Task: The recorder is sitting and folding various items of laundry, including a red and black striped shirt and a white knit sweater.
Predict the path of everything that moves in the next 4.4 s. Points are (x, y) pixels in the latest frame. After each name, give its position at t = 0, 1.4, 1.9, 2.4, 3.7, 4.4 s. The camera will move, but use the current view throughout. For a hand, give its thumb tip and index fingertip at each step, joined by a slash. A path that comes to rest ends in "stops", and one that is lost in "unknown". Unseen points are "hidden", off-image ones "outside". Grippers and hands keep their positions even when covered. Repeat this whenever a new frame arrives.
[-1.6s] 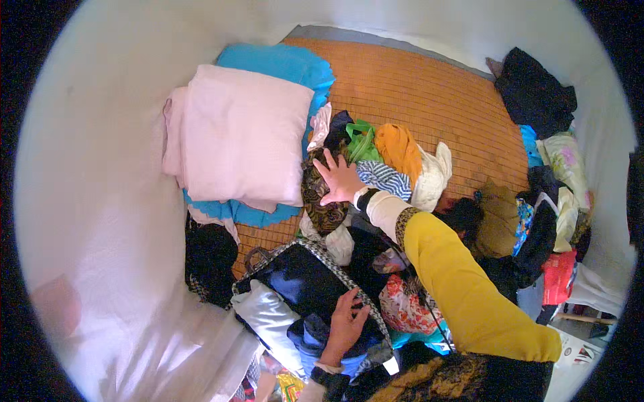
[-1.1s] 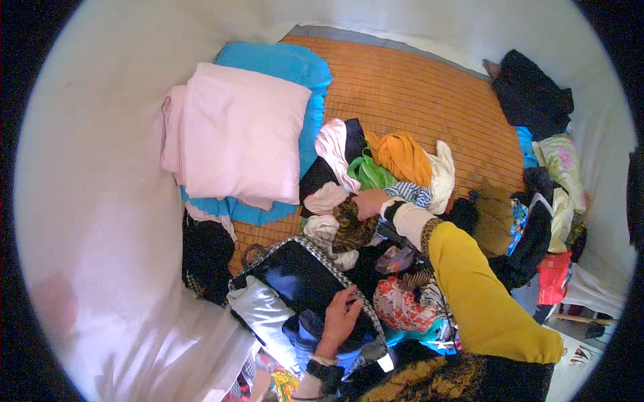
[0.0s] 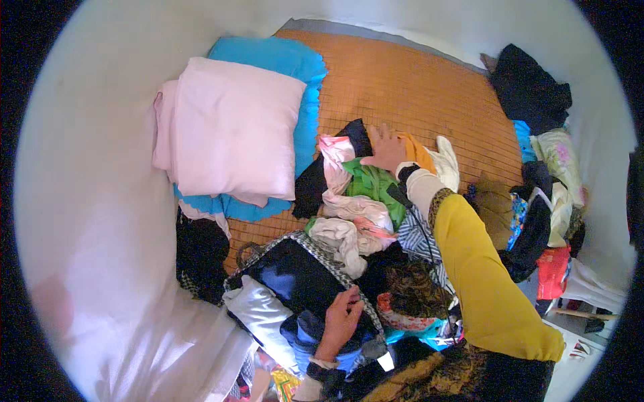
white knit scarf: (446, 164) (446, 164) (446, 164) (446, 164) (472, 294) (454, 292)
bunch of orange, green, pink and black clothes: (364, 179) (447, 310) (424, 283) (418, 301) (402, 320) (407, 332)
navy floral garment: hidden (432, 202) (432, 202) (432, 202) (438, 308) (433, 261)
left hand: (361, 304)/(356, 288) (400, 319)/(389, 283) (412, 315)/(406, 286) (401, 312)/(392, 282) (406, 344)/(402, 322) (399, 373)/(395, 362)
right hand: (364, 162)/(374, 125) (429, 320)/(430, 313) (404, 315)/(399, 312) (419, 263)/(412, 251) (461, 326)/(461, 316) (436, 340)/(435, 331)

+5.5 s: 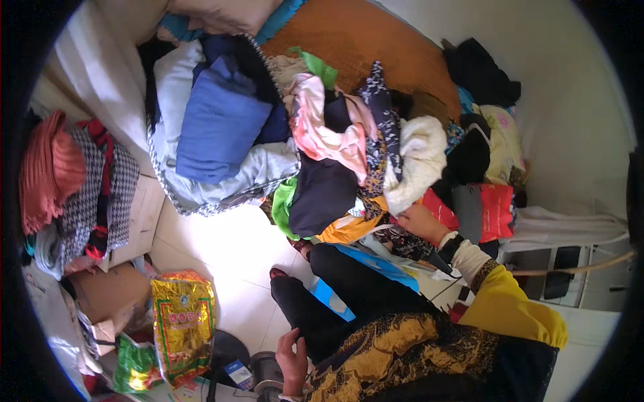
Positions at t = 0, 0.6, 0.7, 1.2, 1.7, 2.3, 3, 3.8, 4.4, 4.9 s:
white knit scarf: (418, 161) (418, 161) (418, 161) (418, 161) (418, 161) (395, 165) (528, 159) (328, 311) (299, 331) (279, 321)
left hand: (301, 340)/(297, 331) (313, 369)/(309, 365) (314, 365)/(312, 361) (297, 293)/(297, 288) (315, 288)/(314, 281) (328, 284)/(328, 276) (328, 294)/(327, 287) (294, 321)/(300, 297) (269, 369)/(261, 346) (266, 353)/(258, 331)
right hand: (398, 220)/(400, 219) (401, 217)/(401, 212) (404, 216)/(403, 211) (401, 217)/(400, 214) (395, 220)/(394, 217) (418, 159)/(424, 138) (564, 173)/(582, 161) (365, 339)/(350, 335) (345, 278)/(328, 268) (323, 277)/(301, 266)

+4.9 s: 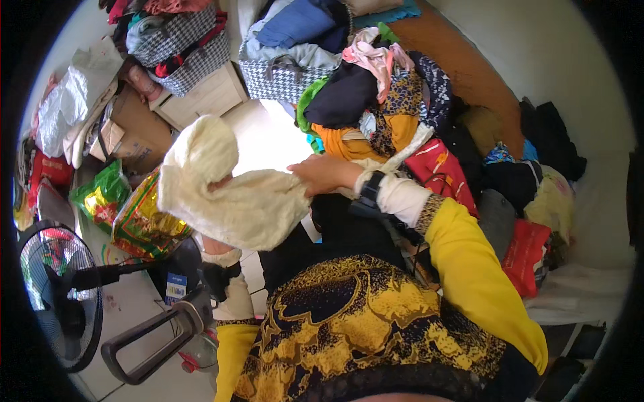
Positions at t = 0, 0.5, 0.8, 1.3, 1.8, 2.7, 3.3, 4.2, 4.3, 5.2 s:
white knit scarf: (236, 199) (227, 210) (242, 169) (285, 147) (291, 125) (301, 148) (312, 194) (309, 207) stops
left hand: (198, 205)/(211, 185) (182, 215)/(194, 193) (176, 212)/(186, 187) (214, 193)/(208, 182) (304, 190)/(292, 180) (200, 186)/(212, 174) (238, 222)/(242, 214) (257, 309)/(252, 288) (259, 313)/(253, 291) (253, 262)/(240, 244)
right hand: (306, 192)/(294, 171) (237, 171)/(239, 165) (261, 100)/(258, 95) (298, 94)/(283, 88) (291, 64)/(278, 60) (416, 72)/(408, 66) (381, 127)/(381, 128) (367, 140)/(365, 140) (367, 140)/(365, 141) (375, 164)/(363, 155)

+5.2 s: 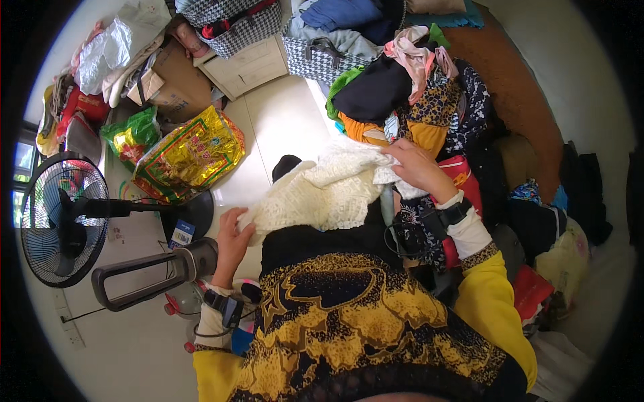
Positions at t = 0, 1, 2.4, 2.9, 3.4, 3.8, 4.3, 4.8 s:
white knit scarf: (322, 191) (302, 171) (291, 144) (277, 142) (268, 141) (179, 183) (271, 191) (277, 185)
left hand: (252, 228)/(245, 208) (250, 176)/(257, 179) (224, 139)/(233, 140) (225, 130)/(235, 124) (199, 140)/(204, 137) (152, 158)/(146, 140) (282, 167)/(289, 136) (245, 155)/(265, 135)
right hand: (396, 167)/(386, 154) (363, 141)/(356, 140) (349, 85)/(343, 87) (310, 83)/(311, 87) (332, 80)/(327, 74) (200, 220)/(161, 207) (260, 160)/(259, 142) (265, 152)/(278, 147)

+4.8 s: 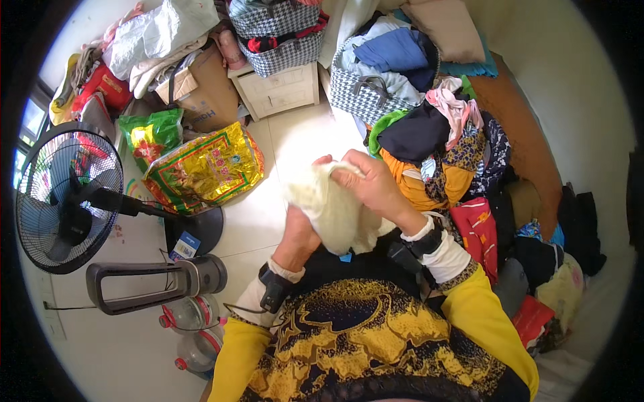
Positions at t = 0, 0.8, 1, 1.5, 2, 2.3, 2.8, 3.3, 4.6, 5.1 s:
white knit scarf: (334, 209) (324, 194) (316, 187) (318, 178) (310, 188) (303, 192) (308, 183) (320, 184) (307, 192) (313, 195)
left hand: (305, 175)/(323, 159) (307, 175)/(302, 151) (295, 167)/(290, 143) (278, 158)/(276, 137) (258, 180)/(278, 152) (244, 174)/(267, 153) (222, 173)/(242, 149) (241, 222)/(257, 172) (268, 149)/(299, 139) (263, 138)/(286, 130)
right hand: (333, 175)/(341, 172) (338, 203)/(338, 182) (348, 200)/(346, 183) (358, 159)/(358, 157) (344, 155)/(337, 164) (356, 180)/(344, 189) (390, 155)/(386, 159) (370, 138)/(371, 143) (338, 255)/(327, 228) (356, 220)/(345, 221)

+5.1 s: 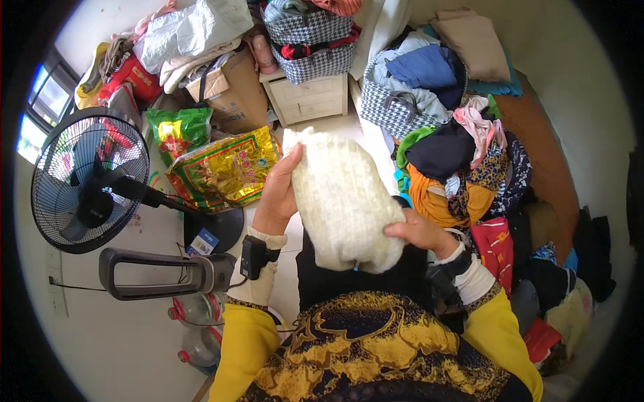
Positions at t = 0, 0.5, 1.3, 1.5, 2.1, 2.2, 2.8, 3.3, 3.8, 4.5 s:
white knit scarf: (342, 203) (376, 226) (364, 220) (366, 213) (358, 128) (357, 152) (360, 241) (361, 234) stops
left hand: (297, 144)/(320, 138) (324, 208)/(355, 215) (344, 206)/(355, 198) (337, 195)/(348, 187) (322, 144)/(328, 127) (325, 173)/(331, 156) (334, 255)/(340, 240) (331, 244)/(321, 223) (332, 263)/(331, 227) (328, 260)/(338, 250)
right hand: (382, 231)/(370, 231) (403, 198)/(386, 190) (390, 206)/(382, 193) (393, 189)/(385, 177) (397, 132)/(389, 119) (398, 165)/(391, 154) (381, 254)/(381, 248) (386, 240)/(385, 235) (382, 270)/(374, 235) (397, 255)/(385, 245)

